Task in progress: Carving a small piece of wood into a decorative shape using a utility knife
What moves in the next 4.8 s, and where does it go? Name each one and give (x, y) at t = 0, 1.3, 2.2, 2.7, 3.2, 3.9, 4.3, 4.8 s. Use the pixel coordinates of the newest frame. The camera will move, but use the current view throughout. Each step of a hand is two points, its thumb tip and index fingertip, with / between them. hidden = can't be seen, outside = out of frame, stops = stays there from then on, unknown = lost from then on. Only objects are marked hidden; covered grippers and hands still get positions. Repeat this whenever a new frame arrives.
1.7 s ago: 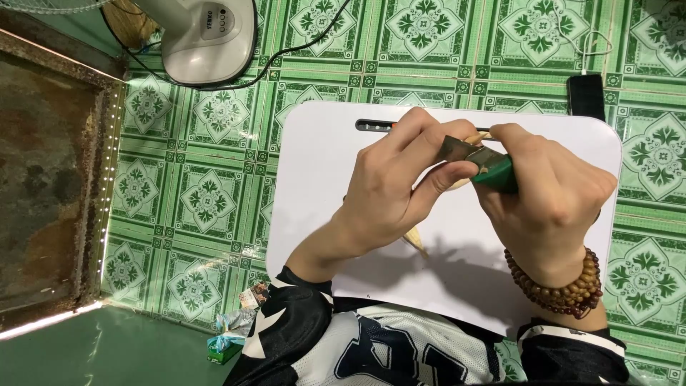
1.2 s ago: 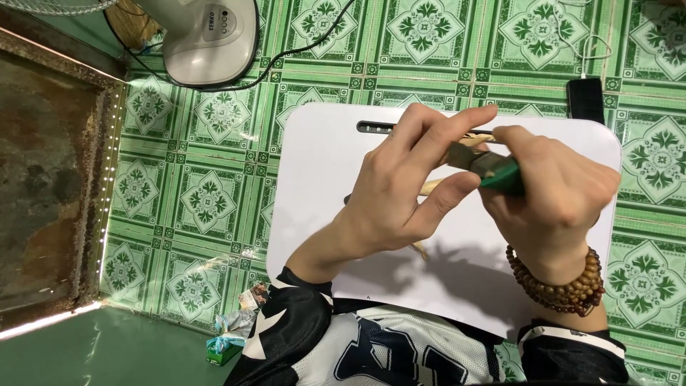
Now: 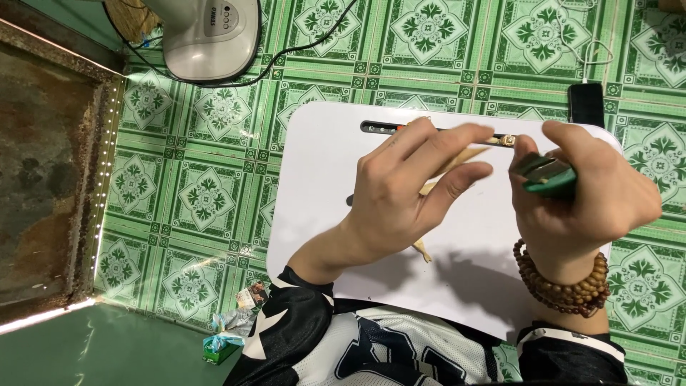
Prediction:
green utility knife: (550, 176) (499, 182) (495, 173) (532, 163) (525, 171) (499, 166) (486, 177) (508, 167)
broad pointed piece of pale wood: (450, 166) (462, 174) (479, 145) (463, 152) (459, 147) (449, 155) (456, 151) (448, 161)
left hand: (487, 170)/(488, 133) (456, 176)/(503, 130) (474, 166)/(486, 133) (479, 170)/(492, 122) (468, 167)/(487, 117) (461, 196)/(487, 119) (463, 200)/(479, 134) (470, 178)/(464, 158)
right hand: (519, 125)/(549, 124) (480, 194)/(491, 149) (474, 174)/(499, 125) (505, 146)/(541, 107) (480, 175)/(510, 127) (472, 171)/(493, 126) (481, 162)/(487, 135) (502, 126)/(518, 122)

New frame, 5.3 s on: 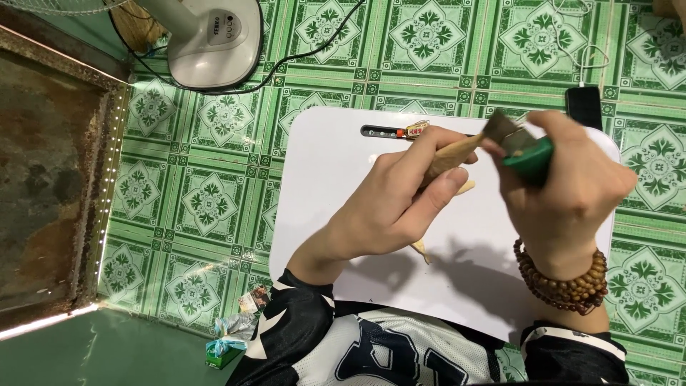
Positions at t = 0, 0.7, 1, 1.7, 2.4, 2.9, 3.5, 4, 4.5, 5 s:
green utility knife: (527, 153) (480, 173) (481, 170) (502, 163) (484, 175) (499, 164) (483, 175) (503, 176) (485, 179) (490, 174)
broad pointed piece of pale wood: (448, 157) (454, 144) (453, 140) (437, 149) (465, 142) (446, 152) (468, 141) (445, 156) (462, 146) (446, 157)
left hand: (458, 175)/(476, 146) (451, 182)/(476, 130) (460, 173)/(465, 133) (466, 171)/(459, 139) (461, 180)/(478, 131) (473, 170)/(472, 145) (472, 176)/(490, 124) (482, 182)/(469, 152) (470, 187)/(476, 133) (474, 178)/(469, 155)
right hand: (482, 129)/(528, 111) (455, 177)/(481, 136) (450, 172)/(484, 134) (468, 166)/(508, 127) (454, 174)/(493, 137) (465, 166)/(504, 134) (449, 173)/(490, 146) (463, 170)/(508, 139) (454, 181)/(489, 151) (456, 169)/(497, 136)

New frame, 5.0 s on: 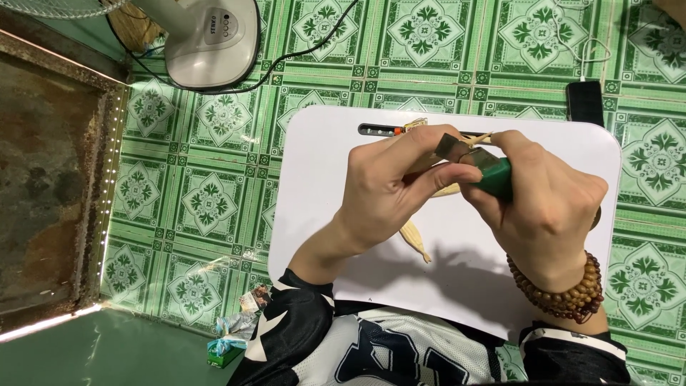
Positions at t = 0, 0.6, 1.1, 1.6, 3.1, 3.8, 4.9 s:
green utility knife: (489, 170) (509, 169) (477, 174) (489, 155) (486, 169) (490, 170) (483, 179)
broad pointed piece of pale wood: (442, 154) (434, 158) (451, 143) (432, 140) (453, 137) (462, 139) (448, 147)
left hand: (471, 176)/(466, 152) (469, 187)/(455, 149) (466, 185)/(464, 134) (472, 162)/(457, 138) (470, 181)/(469, 126) (474, 175)/(466, 132) (465, 199)/(459, 162)
right hand: (454, 166)/(495, 132) (471, 170)/(510, 130) (450, 184)/(481, 145) (456, 157)/(496, 128) (459, 177)/(482, 136) (452, 161)/(491, 129) (449, 181)/(479, 148)

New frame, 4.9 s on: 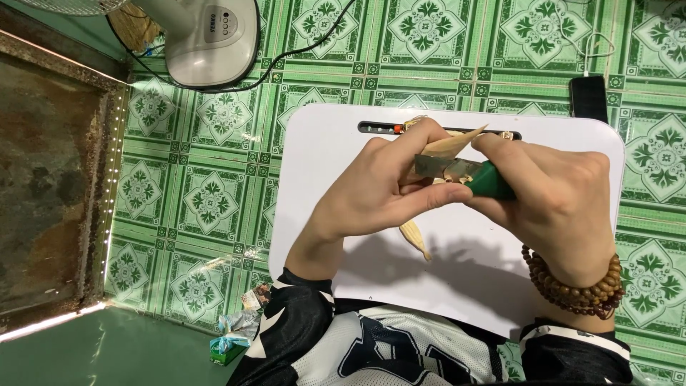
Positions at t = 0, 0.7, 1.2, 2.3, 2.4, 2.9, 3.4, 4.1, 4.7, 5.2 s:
green utility knife: (482, 178) (484, 172) (489, 169) (503, 154) (489, 152) (467, 161) (473, 170) (474, 157) (504, 157) (494, 160)
broad pointed piece of pale wood: (446, 146) (443, 143) (443, 141) (424, 121) (424, 125) (445, 117) (450, 122) (452, 112) (436, 126) (434, 127)
left hand: (464, 198)/(457, 161) (465, 179)/(455, 157) (469, 180)/(460, 145) (416, 145)/(449, 107) (419, 149)/(447, 113) (439, 154)/(457, 99) (452, 172)/(456, 101) (459, 153)/(453, 93) (440, 154)/(451, 113) (437, 146)/(461, 122)
right hand: (449, 180)/(478, 146) (447, 162)/(492, 127) (451, 161)/(492, 126) (475, 159)/(504, 104) (456, 163)/(493, 90) (446, 155)/(480, 110) (449, 167)/(483, 112) (456, 149)/(489, 94) (471, 153)/(502, 104) (462, 173)/(496, 126)

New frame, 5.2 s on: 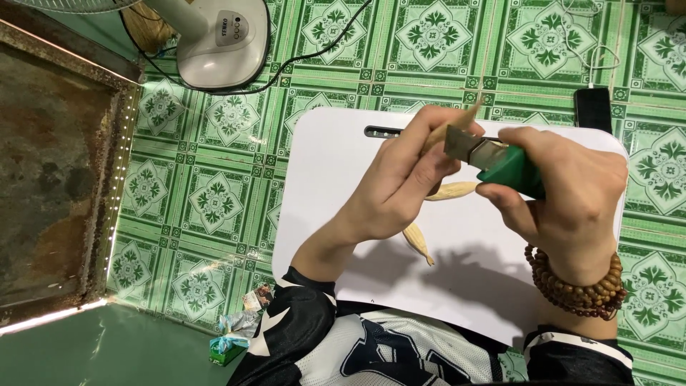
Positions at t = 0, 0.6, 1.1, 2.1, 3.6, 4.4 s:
green utility knife: (505, 165) (490, 167) (488, 170) (490, 168) (488, 167) (494, 168)
broad pointed piece of pale wood: (448, 131) (458, 127) (461, 127) stops
left hand: (450, 149)/(474, 126) (460, 186)/(468, 119) (464, 178)/(472, 114) (467, 179)/(476, 106) (466, 169)/(474, 105) (470, 175)/(480, 117)
right hand: (473, 177)/(508, 132) (465, 170)/(496, 133) (463, 171)/(498, 129) (464, 170)/(504, 119) (464, 161)/(512, 108) (469, 162)/(509, 112)

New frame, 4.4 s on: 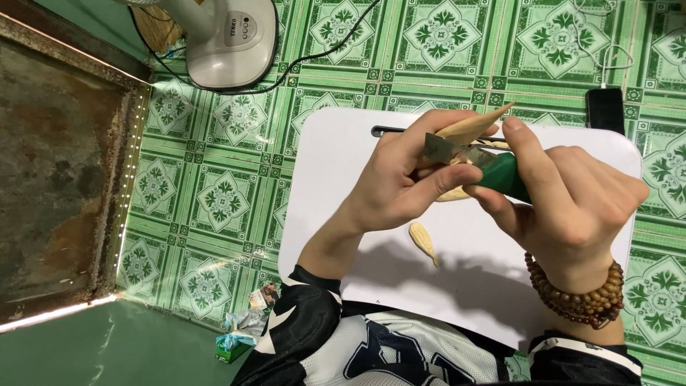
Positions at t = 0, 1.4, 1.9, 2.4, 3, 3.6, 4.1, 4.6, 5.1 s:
broad pointed piece of pale wood: (467, 129) (471, 126) (472, 123) (466, 134) (463, 134) (460, 132) (451, 133) (449, 135) (443, 137)
left hand: (471, 177)/(482, 120) (479, 171)/(483, 113) (487, 166)/(477, 117) (478, 169)/(474, 126) (481, 172)/(474, 121) (482, 180)/(481, 137) (476, 183)/(463, 144) (481, 184)/(475, 141) (477, 184)/(464, 149)
right hand: (471, 165)/(512, 115) (471, 166)/(513, 114) (474, 161)/(520, 115) (467, 170)/(520, 121) (470, 163)/(511, 119) (471, 173)/(503, 124) (463, 168)/(502, 125) (471, 164)/(511, 121) (468, 166)/(512, 120)

